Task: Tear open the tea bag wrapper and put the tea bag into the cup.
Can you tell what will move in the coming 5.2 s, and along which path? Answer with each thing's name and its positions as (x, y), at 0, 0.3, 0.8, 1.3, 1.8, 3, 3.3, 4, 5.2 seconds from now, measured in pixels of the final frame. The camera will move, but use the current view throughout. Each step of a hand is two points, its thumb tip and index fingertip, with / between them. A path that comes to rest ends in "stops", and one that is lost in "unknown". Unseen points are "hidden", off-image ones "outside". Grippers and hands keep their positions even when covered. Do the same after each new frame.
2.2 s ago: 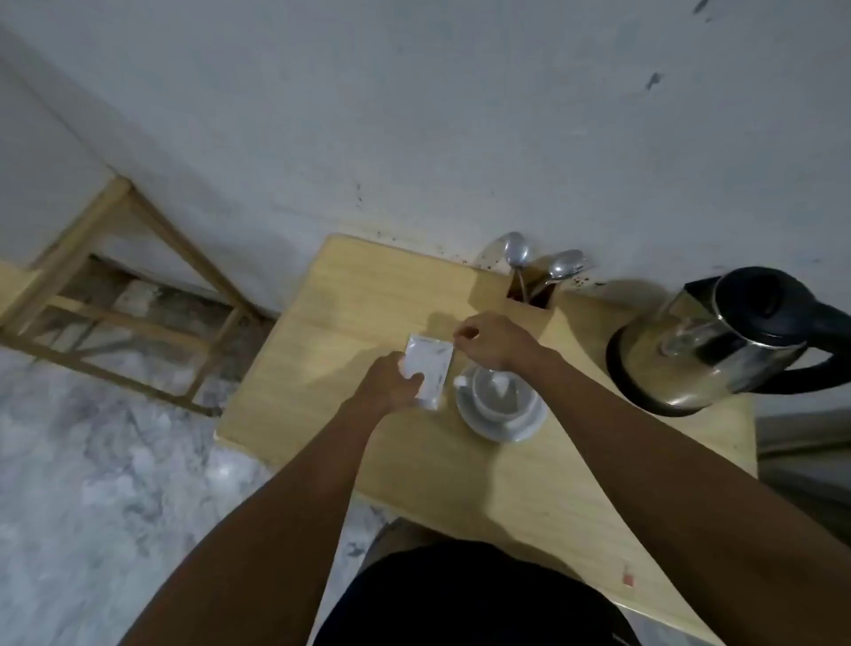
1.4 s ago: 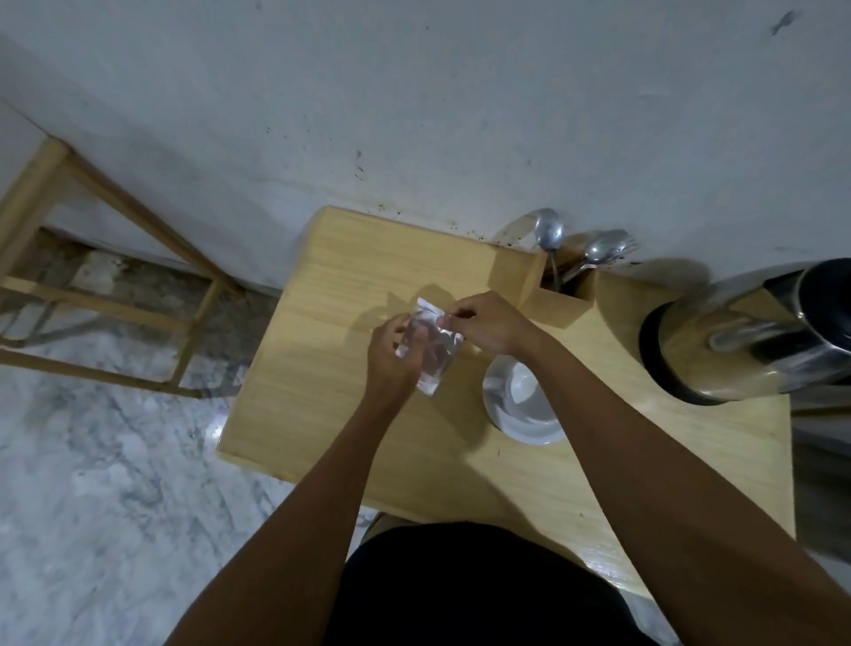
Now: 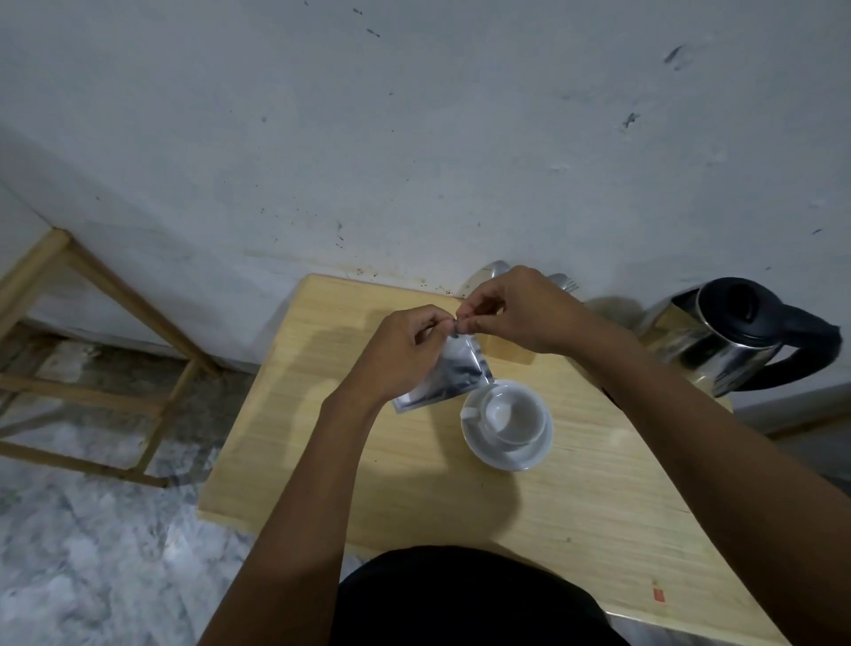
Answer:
silver foil sachet: (445, 370) (449, 366) (448, 369) (443, 367) (457, 362) (399, 368) (393, 376) (541, 378) (531, 406)
thin foil strip: hidden hidden hidden hidden hidden (423, 410) (411, 431) stops
left hand: (447, 323)/(459, 335) (449, 316)/(458, 331) (447, 315)/(459, 333) (439, 305)/(454, 327) (456, 325)/(465, 328) (384, 337)/(394, 349) (377, 343)/(388, 355) (518, 368)/(520, 370) (473, 413)/(473, 407)
right hand: (455, 328)/(460, 323) (459, 319)/(463, 319) (458, 321)/(457, 321) (464, 318)/(461, 319) (470, 311)/(467, 306) (435, 379)/(432, 376) (451, 326)/(434, 339) (565, 410)/(558, 400) (566, 398)/(560, 395)

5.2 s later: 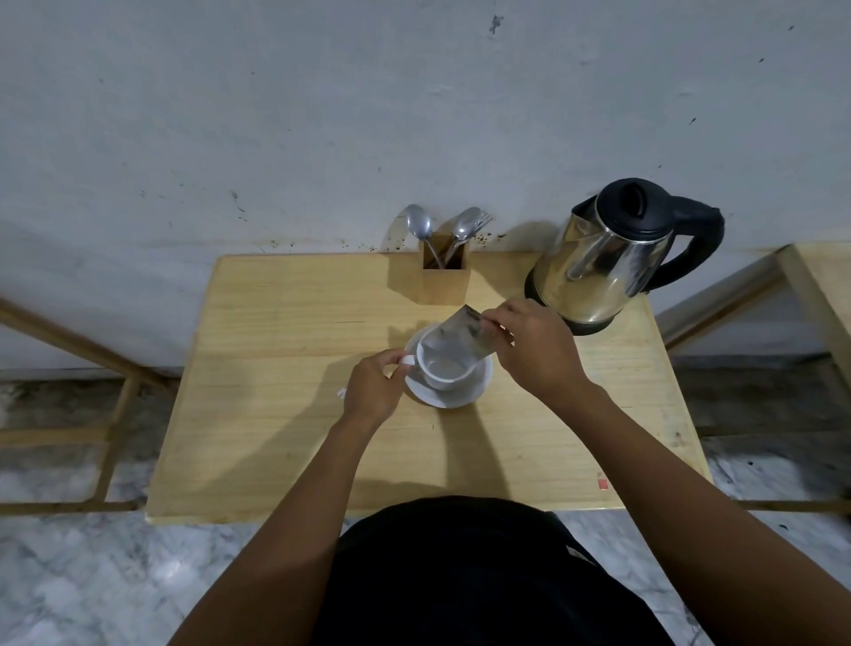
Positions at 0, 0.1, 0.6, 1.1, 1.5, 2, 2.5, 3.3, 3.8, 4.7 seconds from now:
silver foil sachet: (459, 340) (457, 341) (458, 338) (452, 338) (453, 324) (452, 322) (455, 324) (451, 322) (454, 327) (433, 307)
left hand: (410, 361)/(410, 355) (410, 358)/(410, 355) (410, 359)/(408, 354) (418, 341)/(425, 342) (416, 332)/(421, 329) (417, 334)/(423, 333) (417, 334)/(423, 332) (418, 332)/(425, 333) (418, 333)/(423, 334) (408, 307)/(415, 317)
right hand: (489, 325)/(484, 324) (486, 325)/(482, 326) (478, 320)/(474, 321) (468, 318)/(464, 319) (484, 313)/(479, 311) (480, 308)/(477, 309) (480, 313)/(478, 312) (480, 320)/(476, 321) (484, 321)/(481, 325) (421, 351)/(415, 358)

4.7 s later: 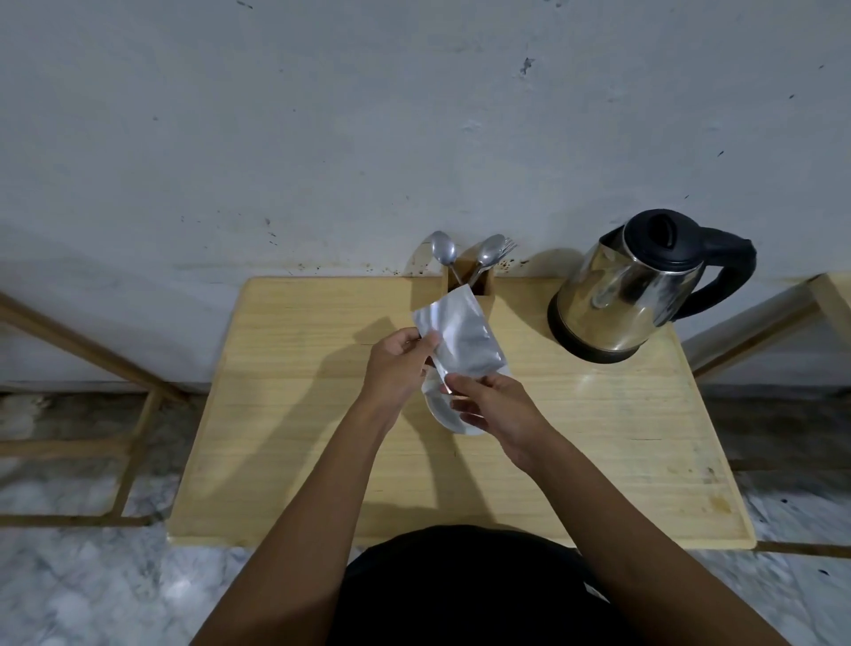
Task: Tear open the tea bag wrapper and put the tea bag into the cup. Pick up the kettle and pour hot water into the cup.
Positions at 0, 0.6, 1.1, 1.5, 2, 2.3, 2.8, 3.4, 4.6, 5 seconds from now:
silver foil sachet: (460, 334) (388, 396) stops
steel electric kettle with black handle: (636, 285) (636, 285) (636, 285) (636, 285) (636, 285) (630, 288) (630, 288) (631, 290) (607, 347) (598, 351)
left hand: (435, 333)/(441, 344) (374, 380)/(377, 386) (403, 415)/(396, 388) (407, 394)/(394, 375) (437, 373)/(441, 377) (435, 374)/(444, 388) (437, 370)/(441, 387) (440, 372)/(442, 391) (441, 376)/(439, 374) (442, 377)/(441, 374)
right hand: (448, 378)/(441, 384) (440, 403)/(471, 353) (439, 401)/(470, 356) (446, 399)/(479, 347) (638, 297)/(645, 281) (699, 235)/(707, 229) (702, 228)/(717, 264) (704, 248)/(714, 272) (605, 308)/(665, 300) (562, 319)/(633, 302)

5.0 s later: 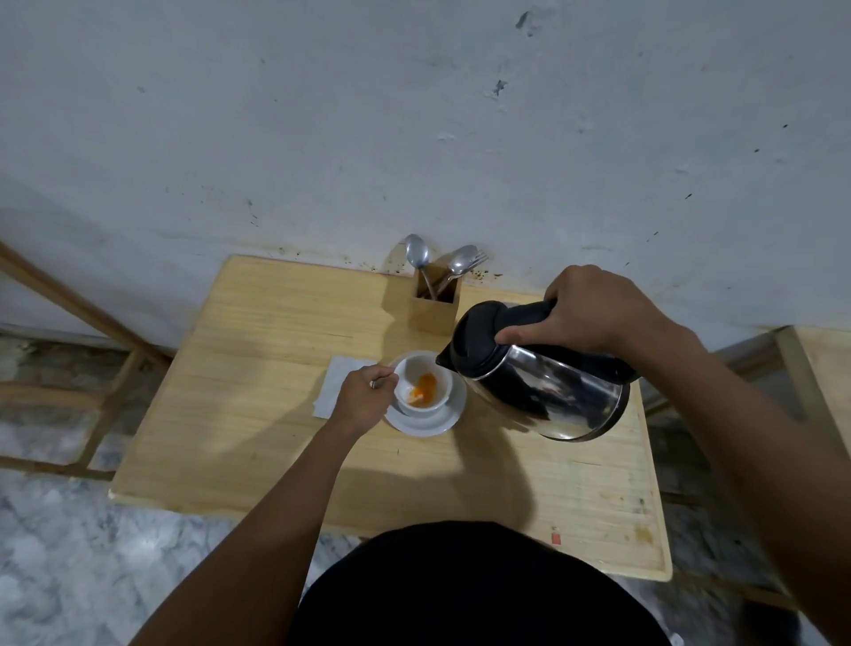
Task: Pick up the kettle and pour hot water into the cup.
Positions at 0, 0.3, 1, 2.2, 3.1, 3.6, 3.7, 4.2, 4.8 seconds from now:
steel electric kettle with black handle: (535, 372) (534, 373) (546, 378) (556, 382) (548, 372) (553, 349) (562, 341) (591, 312) (591, 312)
right hand: (495, 337)/(568, 330) (490, 337)/(562, 325) (500, 338)/(574, 327) (510, 341)/(582, 327) (534, 329)/(604, 327) (599, 313)/(644, 331) (619, 304)/(659, 323) (648, 281)/(671, 301) (654, 277)/(657, 296)

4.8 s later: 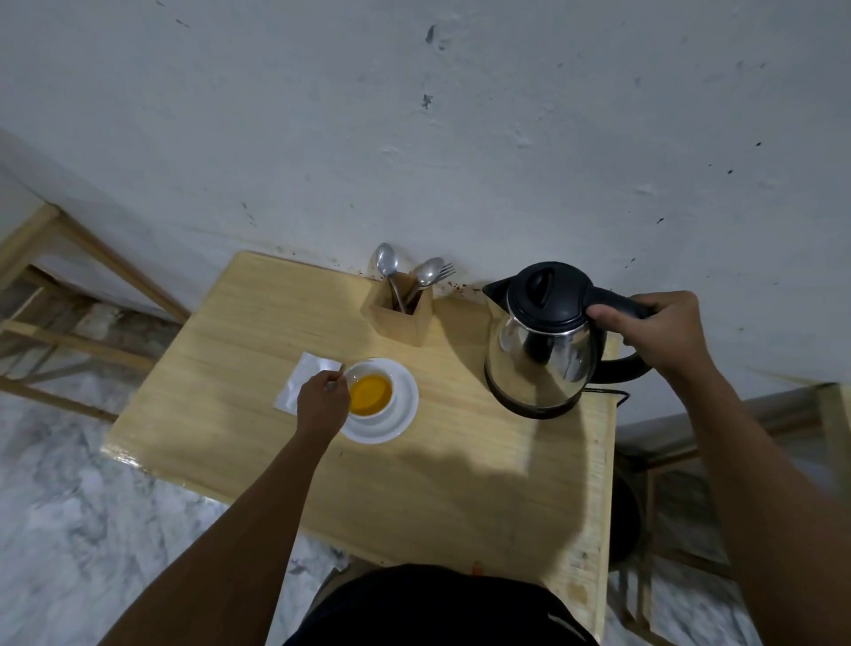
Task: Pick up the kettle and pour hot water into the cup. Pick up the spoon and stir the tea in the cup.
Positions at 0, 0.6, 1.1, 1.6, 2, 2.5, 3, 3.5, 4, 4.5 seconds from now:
metal spoon: (390, 274) (390, 274) (390, 274) (390, 274) (390, 274) (390, 269) (399, 268) (401, 295) (393, 388) (385, 399)
right hand: (589, 310)/(617, 330) (610, 308)/(629, 336) (622, 300)/(624, 339) (635, 287)/(626, 304) (498, 274)/(499, 268) (390, 282)/(394, 292) (392, 274)/(400, 289) (384, 294)/(391, 303) (394, 396)/(395, 411) (405, 408)/(411, 403)

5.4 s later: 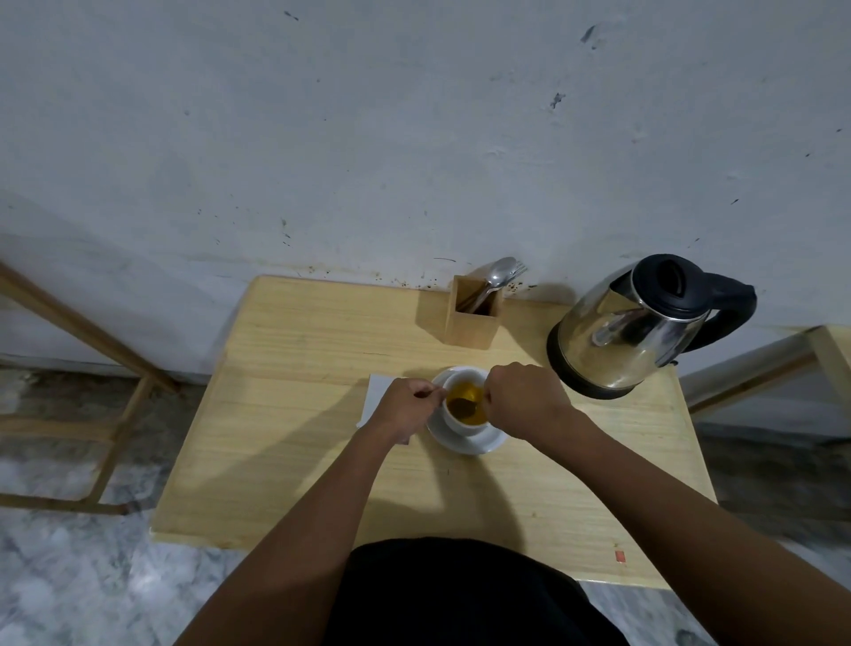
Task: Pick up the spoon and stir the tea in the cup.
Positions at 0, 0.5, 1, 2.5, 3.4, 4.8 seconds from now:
metal spoon: (475, 406) (486, 411) (490, 408) (508, 408) (528, 400) (536, 404)
right hand: (488, 389)/(500, 392) (500, 391)/(507, 387) (506, 390)/(512, 384) (533, 436)/(526, 420) (547, 436)/(535, 446) (538, 433)/(541, 433)

